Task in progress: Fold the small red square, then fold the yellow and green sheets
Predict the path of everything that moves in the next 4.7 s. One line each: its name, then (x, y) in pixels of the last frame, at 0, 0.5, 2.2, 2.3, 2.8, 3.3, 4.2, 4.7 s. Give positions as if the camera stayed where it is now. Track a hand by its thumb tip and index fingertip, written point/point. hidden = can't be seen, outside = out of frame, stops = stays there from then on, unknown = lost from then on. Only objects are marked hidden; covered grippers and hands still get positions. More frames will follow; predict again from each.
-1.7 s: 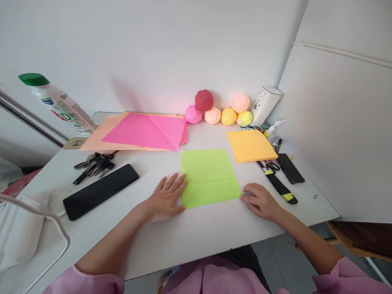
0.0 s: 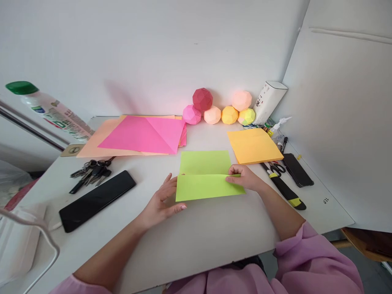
lime green paper sheet: (208, 176) (202, 176) (204, 186) (204, 187) (214, 198) (215, 190) (218, 200) (225, 198)
left hand: (187, 204)/(193, 188) (187, 204)/(187, 210) (187, 216)/(198, 202) (187, 211)/(198, 197) (195, 215)/(203, 212) (198, 221)/(200, 196) (213, 253)/(217, 218) (207, 238)/(211, 214)
right hand: (226, 180)/(232, 178) (229, 176)/(227, 174) (236, 198)/(242, 198) (237, 198)/(241, 199) (218, 196)/(213, 186) (210, 191)/(201, 185) (218, 182)/(212, 180) (220, 179)/(217, 174)

